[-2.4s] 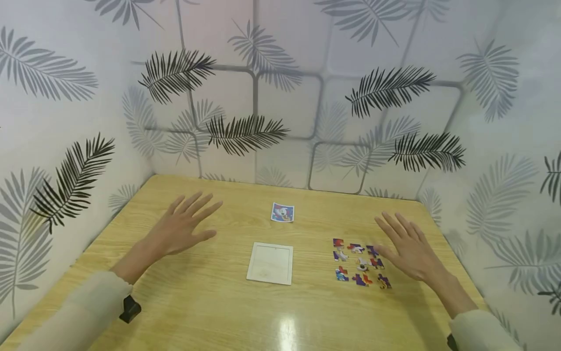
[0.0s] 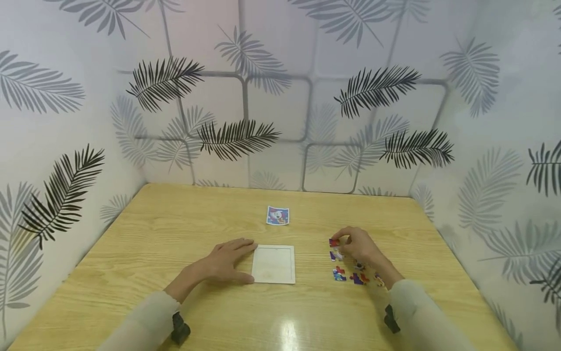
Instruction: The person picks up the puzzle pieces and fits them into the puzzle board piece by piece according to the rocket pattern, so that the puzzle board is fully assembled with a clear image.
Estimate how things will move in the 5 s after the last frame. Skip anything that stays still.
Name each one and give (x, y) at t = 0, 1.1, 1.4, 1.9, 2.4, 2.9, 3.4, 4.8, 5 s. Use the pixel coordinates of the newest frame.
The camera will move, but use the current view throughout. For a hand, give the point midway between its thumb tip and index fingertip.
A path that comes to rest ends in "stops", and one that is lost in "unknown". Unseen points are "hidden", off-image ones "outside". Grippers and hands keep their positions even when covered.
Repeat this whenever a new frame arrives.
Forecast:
red and purple corner puzzle piece: (334, 243) (321, 237) (315, 237) (302, 234) (285, 237) (273, 244) (267, 250) stops
right hand: (333, 238) (322, 235) (316, 236) (304, 232) (288, 233) (277, 239) (271, 243) (282, 231) (287, 230)

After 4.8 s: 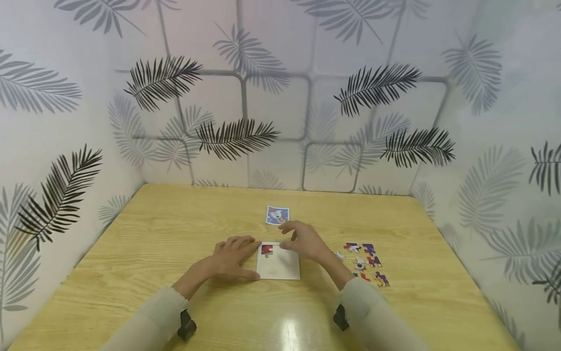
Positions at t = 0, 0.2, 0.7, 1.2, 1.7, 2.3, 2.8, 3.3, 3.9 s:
right hand: (282, 231) (287, 230) (303, 229) (318, 231) (336, 230) (347, 233) (349, 242) (347, 242) (345, 240)

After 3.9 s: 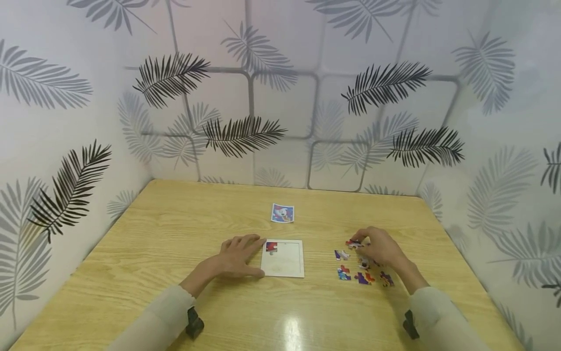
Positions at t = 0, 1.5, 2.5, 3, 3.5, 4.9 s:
red, white and purple puzzle piece: (354, 244) (314, 238) (293, 243) (285, 246) stops
right hand: (350, 240) (314, 238) (294, 241) (287, 242) stops

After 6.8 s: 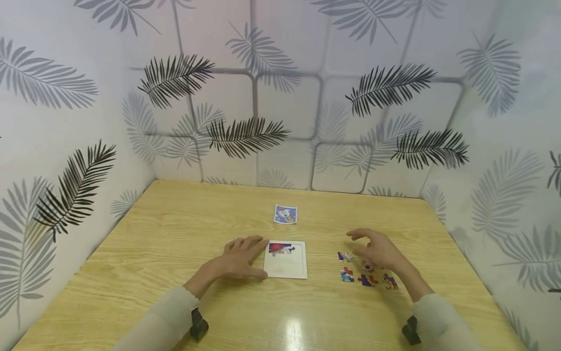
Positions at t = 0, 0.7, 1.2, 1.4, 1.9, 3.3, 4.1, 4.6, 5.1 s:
dark purple corner puzzle piece: (377, 249) (377, 249) (378, 249) (377, 250) (375, 248) (349, 243) (336, 243) (324, 246) (311, 248)
right hand: (346, 236) (371, 238) (371, 242) (371, 243) (368, 244) (346, 240) (333, 240) (322, 243) (311, 244)

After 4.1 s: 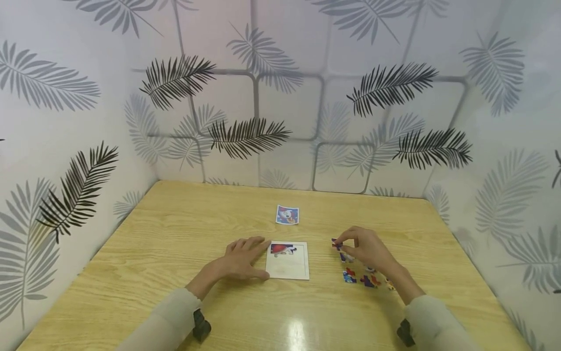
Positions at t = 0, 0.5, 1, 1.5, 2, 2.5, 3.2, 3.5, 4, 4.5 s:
dark purple corner puzzle piece: (337, 244) (326, 246) (313, 249) (303, 249) stops
right hand: (335, 241) (324, 244) (313, 245) (305, 245) (300, 246) (299, 247) (299, 248) (300, 247) (301, 246) (312, 237)

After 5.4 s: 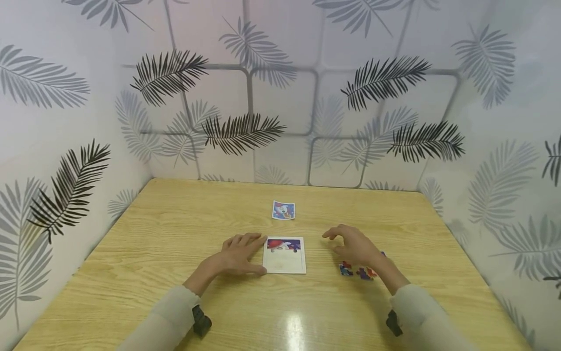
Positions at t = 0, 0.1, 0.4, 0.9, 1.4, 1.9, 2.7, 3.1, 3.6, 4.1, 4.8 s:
white and blue edge puzzle piece: hidden hidden (341, 249) (343, 249) (343, 250) (343, 250) (328, 245) (318, 246) (305, 246) (289, 248) (277, 251)
right hand: (326, 237) (329, 238) (334, 242) (337, 244) (337, 245) (337, 245) (325, 242) (316, 241) (304, 241) (290, 244) (279, 245)

